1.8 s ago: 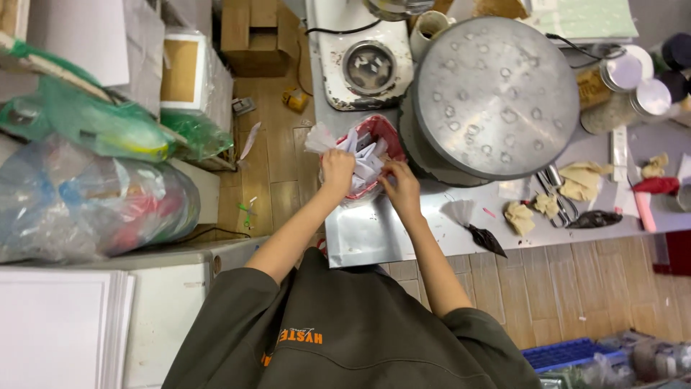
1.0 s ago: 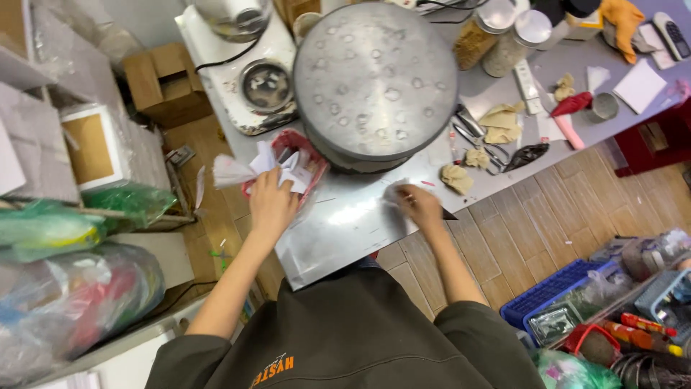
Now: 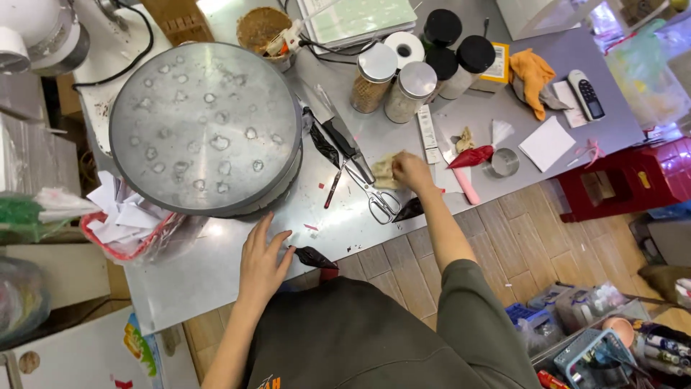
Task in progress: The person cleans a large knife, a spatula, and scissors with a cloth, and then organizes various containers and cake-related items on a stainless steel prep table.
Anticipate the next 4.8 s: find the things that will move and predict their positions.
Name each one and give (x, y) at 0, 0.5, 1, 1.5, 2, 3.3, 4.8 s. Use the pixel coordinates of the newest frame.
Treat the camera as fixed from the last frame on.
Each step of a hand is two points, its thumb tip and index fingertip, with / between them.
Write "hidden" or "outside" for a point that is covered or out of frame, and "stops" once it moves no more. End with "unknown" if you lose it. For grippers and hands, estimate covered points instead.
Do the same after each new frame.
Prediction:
crumpled beige gloves: (389, 170) (384, 175) (460, 137) (468, 136) (498, 188) (649, 291) (489, 377)
dark chocolate piping bag: (312, 257) (312, 257) (321, 254) (335, 199) (302, 114) (570, 197) hidden
left hand: (291, 248)/(286, 232) (307, 246)/(303, 229) (320, 259)/(329, 236) (340, 188)/(334, 191) (321, 115)/(309, 117) (617, 188)/(618, 195) outside
right hand: (396, 167)/(397, 165) (394, 179)/(394, 168) (469, 139)/(465, 128) (477, 137)/(475, 125) (498, 194)/(503, 179) (638, 298)/(654, 290) outside

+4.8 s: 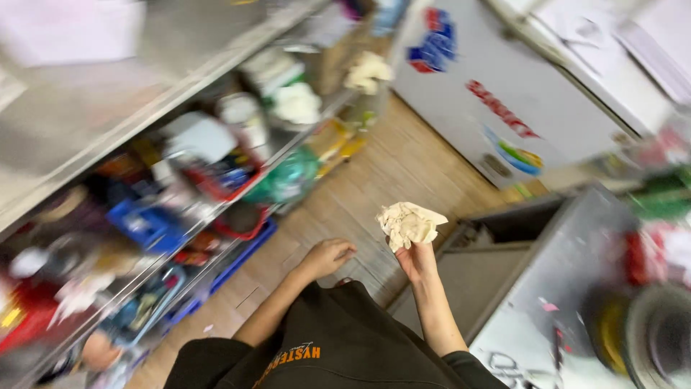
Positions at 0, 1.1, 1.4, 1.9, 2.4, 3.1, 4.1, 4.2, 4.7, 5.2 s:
red plastic basket with paper scraps: (653, 254) (653, 254) (653, 254) (589, 209) (627, 180) outside outside stops
round metal cake turntable: (661, 340) (661, 340) (661, 340) (661, 340) (661, 340) (661, 340) (664, 228) (666, 200) outside outside
crumpled beige gloves: (409, 224) (690, 168) (677, 164) (624, 172) (678, 146) outside stops
left hand: (350, 256)/(353, 249) (662, 71)/(665, 74) (690, 93)/outside (673, 129)/(686, 128) (683, 121)/outside outside (689, 157)/(669, 168) (687, 140)/(667, 149) outside (654, 126)/(635, 141)
right hand: (409, 224)/(404, 211) outside outside (676, 139)/(678, 138) outside (672, 139)/(678, 142) outside/(679, 262) outside/(673, 244) outside (674, 261)/(677, 267)

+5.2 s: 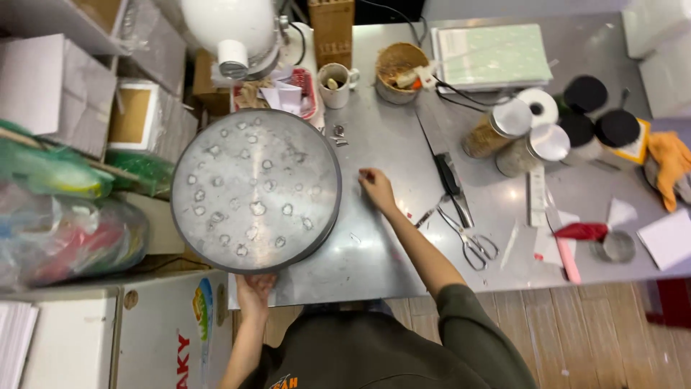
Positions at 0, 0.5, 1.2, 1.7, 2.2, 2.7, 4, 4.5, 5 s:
round metal cake turntable: (256, 190) (231, 187) stops
small metal piping tips: (339, 135) (317, 121) (474, 258) (551, 379) outside outside hidden hidden hidden
left hand: (234, 271)/(250, 262) (263, 279)/(277, 274) (333, 124)/(322, 112) (427, 187)/(430, 181) outside outside outside outside outside
right hand: (359, 178)/(360, 169) (316, 142)/(322, 134) (454, 270)/(454, 263) (489, 350)/(486, 345) outside outside outside outside outside

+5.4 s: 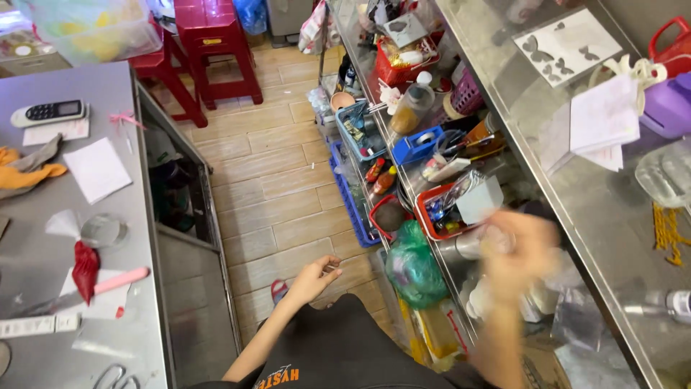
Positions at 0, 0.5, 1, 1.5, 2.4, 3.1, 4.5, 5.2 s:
white paper sheets: (97, 170) (97, 170) (97, 170) (97, 170) (97, 170) (79, 148) outside outside
white and black remote control: (50, 111) (50, 111) (50, 111) (50, 111) (78, 126) (89, 126) (110, 197) (116, 188)
left hand: (339, 270)/(337, 260) (320, 198)/(319, 192) (288, 213)/(283, 206) (234, 324)/(227, 319) (121, 229)/(112, 229) (89, 155)/(92, 161) outside outside
right hand: (487, 219)/(493, 217) (433, 80)/(435, 77) (323, 153)/(318, 148) (184, 266)/(174, 264) (94, 151)/(70, 122) (94, 132)/(96, 117) (105, 212)/(97, 195) (28, 248)/outside

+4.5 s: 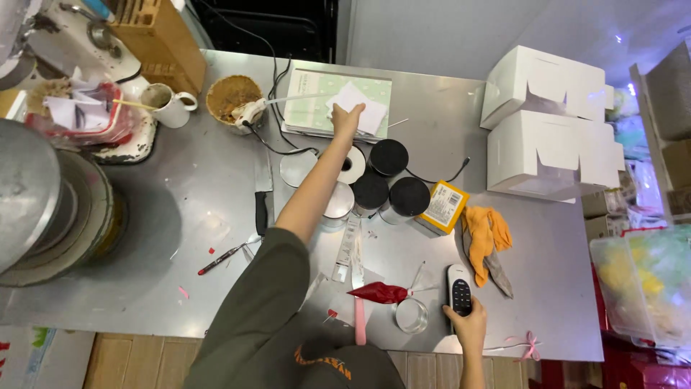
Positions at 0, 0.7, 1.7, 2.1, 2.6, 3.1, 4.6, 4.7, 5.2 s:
black-lidded jar of green flakes: (387, 160) (406, 156) (407, 140) stops
black-lidded jar of brown flakes: (368, 193) (368, 193) (399, 222) (399, 206) stops
silver-lidded jar of pale flakes: (336, 204) (336, 204) (322, 194) (370, 226) (402, 246) stops
silver-lidded jar of golden crumbs: (299, 170) (299, 170) (299, 170) (299, 170) (301, 164) (296, 176) (409, 282) (408, 287) (412, 281)
yellow tissue pack: (442, 207) (442, 207) (442, 207) (442, 207) (442, 207) (442, 207) (442, 207) (434, 204) (455, 212)
round metal ring cutter: (410, 314) (410, 314) (410, 314) (412, 313) (414, 312) (417, 310) (415, 333) stops
left hand: (367, 106)/(341, 102) (408, 175)/(407, 128) (355, 215)/(356, 175) (349, 250)/(382, 213) (314, 184)/(307, 136) (308, 197)/(301, 150) (415, 329)/(431, 285) (415, 336)/(425, 289) outside/(322, 376)
right hand: (444, 306)/(464, 295) (421, 267)/(445, 252) (390, 241)/(418, 222) (360, 279)/(396, 247) (380, 256)/(419, 245) (375, 297)/(403, 271) (448, 266)/(458, 249) (434, 251)/(445, 222) (452, 233)/(470, 223)

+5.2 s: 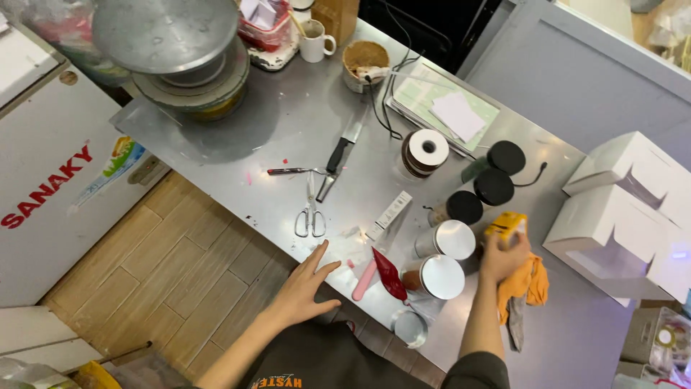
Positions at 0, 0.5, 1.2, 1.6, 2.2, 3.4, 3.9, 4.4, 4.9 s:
yellow tissue pack: (505, 229) (421, 156) (324, 72) (322, 42) stops
orange and gray cloth: (524, 286) (524, 286) (524, 286) (524, 286) (524, 286) (531, 258) (482, 181) (363, 147) (321, 46)
small spatula with red and black handle: (292, 171) (292, 171) (292, 171) (296, 149) (283, 154) stops
left hand: (337, 305)/(339, 263) (237, 207)/(244, 174) (180, 155)/(187, 129) (191, 134)/(206, 114) (192, 158)/(218, 148) (335, 212)/(345, 210) (330, 166)/(336, 164) (217, 115)/(226, 114) (262, 78)/(281, 74)

